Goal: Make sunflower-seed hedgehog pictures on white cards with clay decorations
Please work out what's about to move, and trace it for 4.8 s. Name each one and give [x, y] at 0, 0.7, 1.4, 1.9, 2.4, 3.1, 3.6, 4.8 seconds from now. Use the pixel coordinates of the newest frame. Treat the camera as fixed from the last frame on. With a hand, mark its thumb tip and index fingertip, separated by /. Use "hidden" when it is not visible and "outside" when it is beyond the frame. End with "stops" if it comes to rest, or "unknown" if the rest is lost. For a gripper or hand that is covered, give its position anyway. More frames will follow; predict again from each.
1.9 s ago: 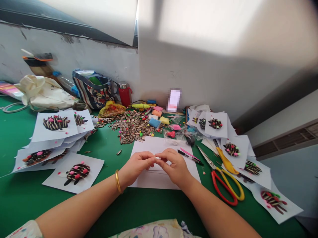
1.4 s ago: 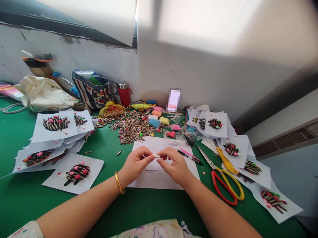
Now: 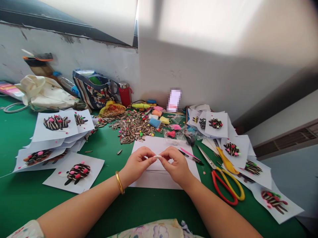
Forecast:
small piece of white clay: [158, 156] [157, 153] [157, 157] [158, 155] [156, 158] [157, 156] [155, 163] [157, 162]
left hand: [158, 157]/[156, 160] [156, 155]/[154, 158] [157, 157]/[155, 160] [157, 156]/[154, 159] [155, 156]/[154, 159] [158, 156]/[154, 159] [150, 163]/[153, 160] [153, 168]/[156, 159]

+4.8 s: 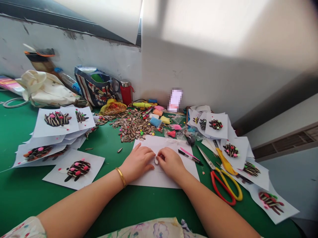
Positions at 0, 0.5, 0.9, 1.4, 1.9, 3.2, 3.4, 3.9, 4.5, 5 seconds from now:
right hand: [159, 157]/[158, 159] [163, 157]/[157, 156] [162, 161]/[155, 159] stops

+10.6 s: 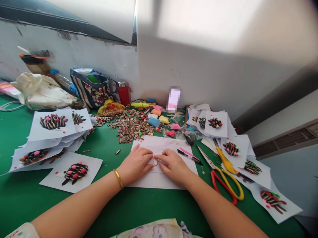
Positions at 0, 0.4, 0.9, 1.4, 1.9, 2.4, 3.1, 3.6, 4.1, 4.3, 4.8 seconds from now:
left hand: [152, 166]/[155, 159] [152, 166]/[155, 159] [153, 167]/[157, 159] [152, 169]/[155, 161] [153, 170]/[156, 160] [152, 170]/[155, 161] [152, 170]/[155, 161] [153, 174]/[156, 162] [153, 174]/[156, 161] [152, 178]/[157, 161] [154, 176]/[157, 159]

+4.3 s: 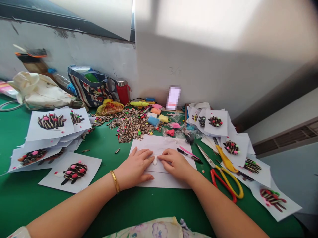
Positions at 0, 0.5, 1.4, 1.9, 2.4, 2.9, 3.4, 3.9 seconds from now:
left hand: [152, 177]/[156, 160] [154, 175]/[157, 158] [158, 164]/[153, 162] [156, 163]/[153, 162] [157, 164]/[153, 162] [155, 165]/[155, 162] [154, 161]/[154, 163] [152, 161]/[153, 163]

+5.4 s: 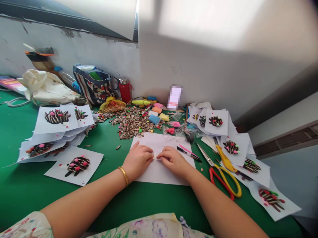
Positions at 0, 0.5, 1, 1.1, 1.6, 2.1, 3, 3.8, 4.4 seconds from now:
left hand: [152, 158]/[154, 160] [152, 158]/[153, 161] [153, 158]/[153, 159] [152, 157]/[153, 159] [151, 159]/[153, 162] [150, 160]/[152, 163] [151, 163]/[154, 161] [152, 170]/[157, 158] [153, 169]/[157, 156]

